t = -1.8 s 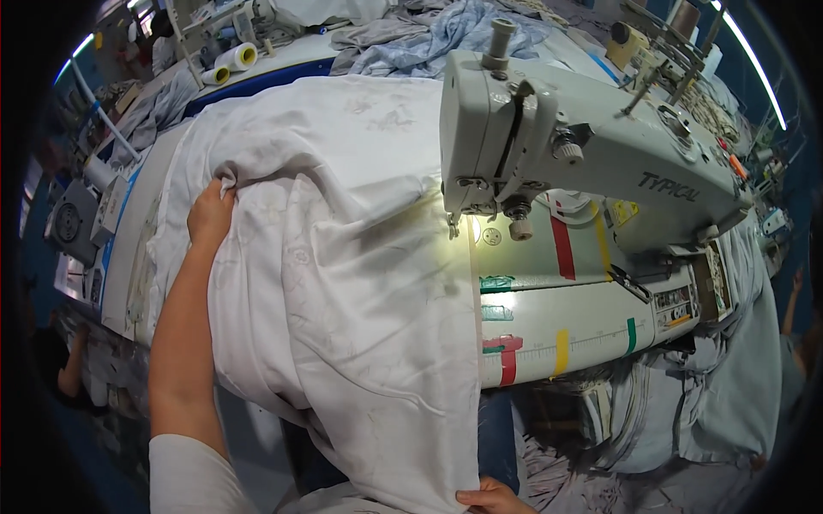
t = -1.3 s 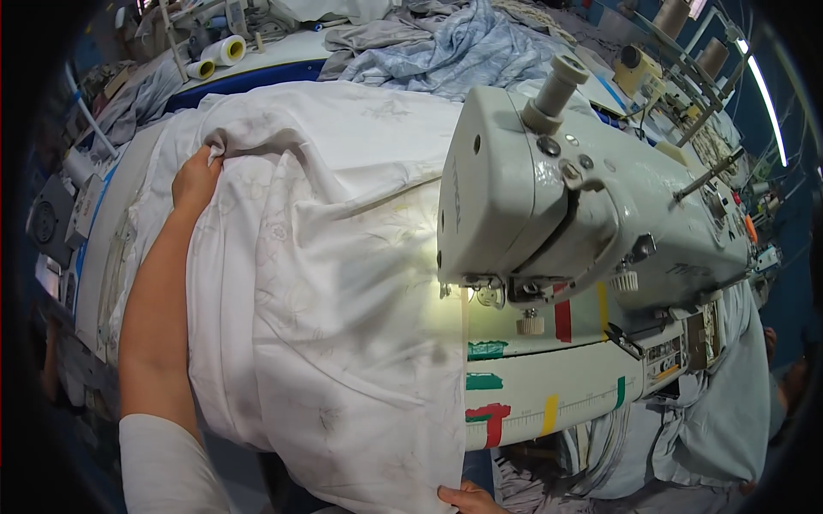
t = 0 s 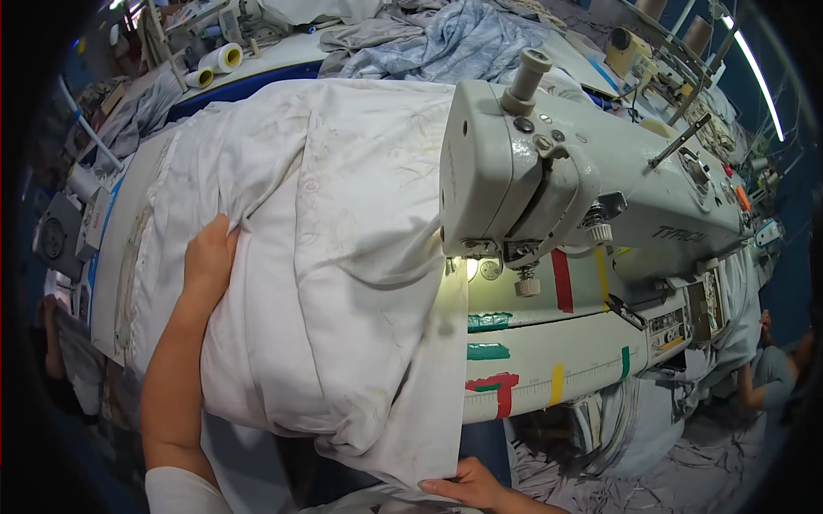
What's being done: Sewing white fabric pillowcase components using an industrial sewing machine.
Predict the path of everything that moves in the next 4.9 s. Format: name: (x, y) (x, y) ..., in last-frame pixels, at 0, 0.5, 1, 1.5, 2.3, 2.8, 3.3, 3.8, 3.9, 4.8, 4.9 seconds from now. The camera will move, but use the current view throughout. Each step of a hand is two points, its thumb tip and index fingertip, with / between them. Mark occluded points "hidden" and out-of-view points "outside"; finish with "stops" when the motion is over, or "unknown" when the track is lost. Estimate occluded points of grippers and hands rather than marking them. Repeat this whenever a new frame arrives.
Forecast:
large white fabric cover: (337, 270) (343, 248) (343, 252) (347, 232) (331, 279) (340, 304) (337, 258) (341, 232) (343, 231) (339, 227) (321, 214)
left hand: (236, 230)/(225, 227) (252, 130)/(241, 135) (253, 165)/(242, 167) (274, 121)/(260, 119) (217, 319)/(204, 299) (242, 248)/(229, 237) (234, 177)/(229, 179) (253, 129)/(251, 124) (255, 145)/(251, 126) (229, 169)/(230, 135) (323, 277)/(336, 258)
right hand: (424, 479)/(423, 479) (421, 460)/(421, 462) (434, 471)/(433, 473) (434, 464)/(431, 467) (426, 472)/(426, 460) (459, 498)/(445, 493) (462, 463)/(438, 452) (459, 447)/(447, 445) (456, 447)/(444, 446) (445, 444)/(424, 446) (443, 443)/(423, 447)

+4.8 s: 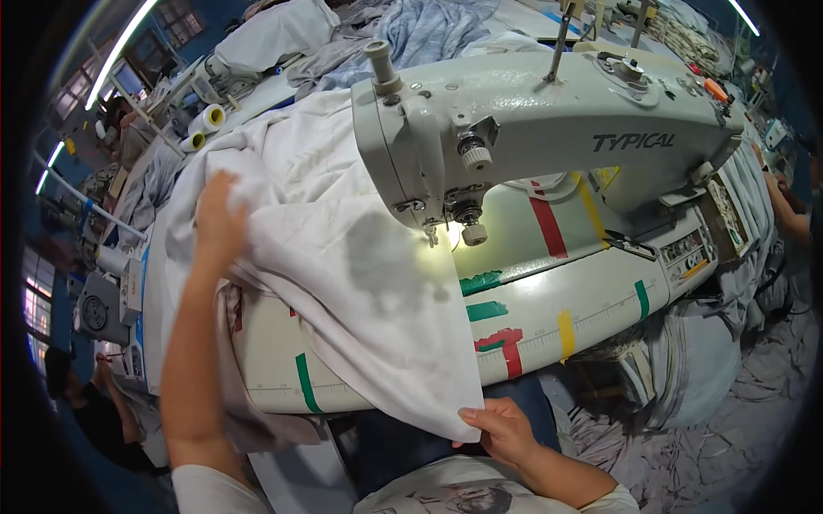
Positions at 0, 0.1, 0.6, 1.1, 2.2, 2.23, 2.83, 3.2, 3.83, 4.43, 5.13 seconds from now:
large white fabric cover: (328, 231) (313, 225) (334, 260) (333, 264) (334, 267) (334, 267) (336, 268) (334, 265) (310, 220) (304, 206) (304, 207)
left hand: (234, 211)/(227, 184) (328, 278)/(334, 259) (448, 428)/(458, 395) (445, 424)/(462, 398) (442, 417)/(434, 400) (443, 420)/(436, 402) (461, 416)/(470, 399) (459, 425)/(472, 393) (433, 300)/(424, 262) (436, 319)/(442, 295) (426, 331)/(439, 292)
right hand: (467, 412)/(448, 417) (466, 411)/(449, 418) (465, 415)/(452, 422) (498, 404)/(503, 392) (481, 398)/(468, 387) (481, 396)/(469, 385) (492, 416)/(495, 413) (495, 414)/(506, 417) (475, 349)/(477, 350) (468, 315)/(453, 297) (549, 211)/(553, 207)

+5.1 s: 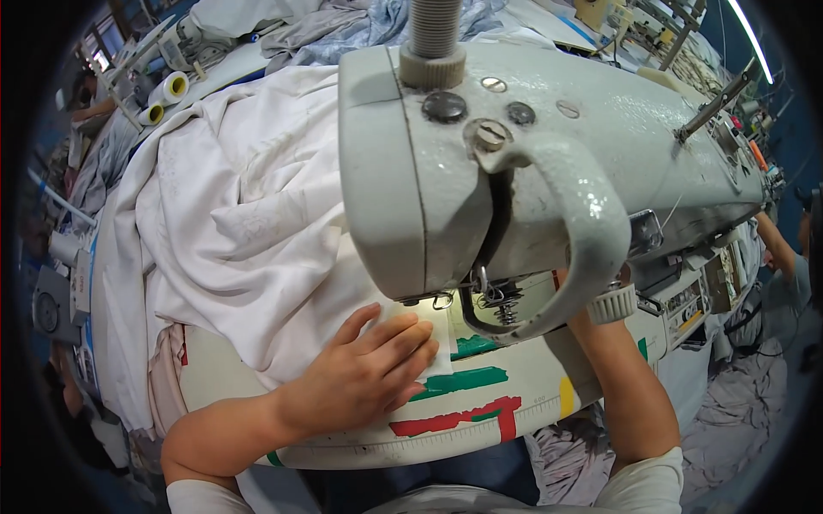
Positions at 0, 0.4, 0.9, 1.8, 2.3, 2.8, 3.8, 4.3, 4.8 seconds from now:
large white fabric cover: (257, 225) (262, 225) (256, 229) (254, 220) (259, 213) (259, 207) (262, 202) (262, 214) (267, 214)
short white ribbon strip: hidden hidden hidden (307, 287) (307, 281) (308, 272) (335, 247) (338, 241) (337, 253)
left hand: (408, 390)/(427, 348) (414, 411)/(434, 373) (400, 411)/(419, 380) (400, 347)/(400, 335) (399, 329)/(397, 324) (394, 339)/(395, 335) (393, 304)/(398, 292) (403, 301)/(406, 291) (399, 317)/(405, 302)
right hand: (560, 252)/(565, 247) (576, 265)/(573, 254) (470, 384)/(459, 367) (509, 318)/(501, 308) (506, 330)/(496, 297) (505, 326)/(511, 291) (506, 294)/(504, 261) (548, 264)/(555, 243) (537, 288)/(542, 267)

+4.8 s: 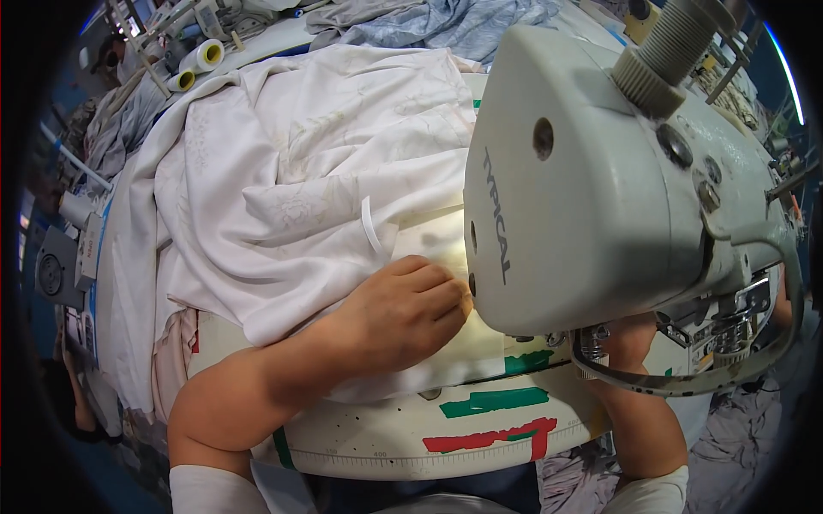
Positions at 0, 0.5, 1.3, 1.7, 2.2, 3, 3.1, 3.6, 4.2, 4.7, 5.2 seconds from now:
large white fabric cover: (309, 199) (307, 184) (300, 189) (273, 206) (264, 212) hidden outside (298, 359) (292, 339) (305, 293) (306, 273)
short white ribbon strip: (377, 248) (375, 270) (380, 245) hidden hidden hidden hidden (471, 283) (495, 329) (446, 233) (456, 195)
left hand: (446, 328)/(455, 313) (438, 357)/(466, 333) (433, 340)/(459, 305) (438, 364)/(465, 335) (199, 313)/(187, 286) unknown
right hand: (582, 308)/(592, 289) (535, 336)/(544, 311) (561, 320)/(551, 312) (567, 312)/(563, 305) (566, 374)/(564, 374) outside outside outside outside outside outside

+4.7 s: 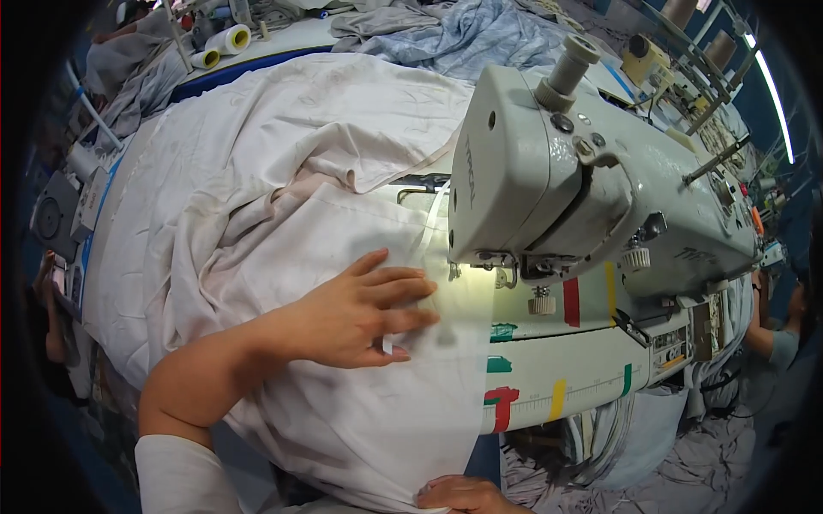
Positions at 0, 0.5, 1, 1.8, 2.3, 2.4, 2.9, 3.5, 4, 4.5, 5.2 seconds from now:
large white fabric cover: (309, 251) (311, 237) (334, 208) (273, 295) (234, 401) (231, 425) (282, 368) (288, 290) (309, 234) (303, 210) (300, 232)
short white ribbon strip: (433, 216) (444, 187) (436, 125) (395, 156) (395, 156) (395, 156) (395, 156) (442, 198) (453, 137) (445, 85) hidden
left hand: (399, 354)/(429, 319) (447, 199)/(450, 186) (431, 130)/(433, 122) (313, 425)/(294, 406) outside outside (410, 418)/(403, 364) (444, 204)/(450, 187) (451, 144)/(445, 139) (441, 88)/(433, 87) (407, 124)/(405, 104)
right hand: (432, 513)/(424, 507) (422, 495)/(415, 486) (443, 417)/(435, 407) (430, 435)/(414, 434) (402, 483)/(393, 486) outside outside outside (438, 498)/(429, 494) (441, 424)/(430, 412) (434, 394)/(422, 377)

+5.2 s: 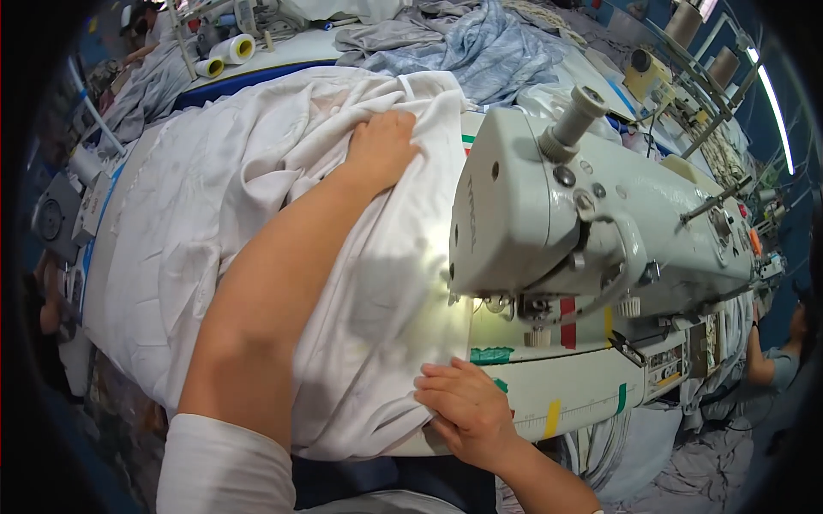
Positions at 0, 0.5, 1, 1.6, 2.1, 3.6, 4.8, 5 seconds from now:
large white fabric cover: (302, 251) (262, 317) (251, 308) (247, 316) (244, 317) (192, 421) (253, 494) (263, 411)
left hand: (410, 144)/(407, 124) (332, 461)/(311, 446) (303, 444)/(300, 424) (318, 430)/(310, 413) (296, 431)/(291, 422) outside outside outside
right hand: (431, 413)/(420, 397) (437, 417)/(420, 412) (437, 413)/(427, 412) (441, 414)/(430, 411) (440, 416)/(431, 412) (466, 481)/(467, 481) outside outside

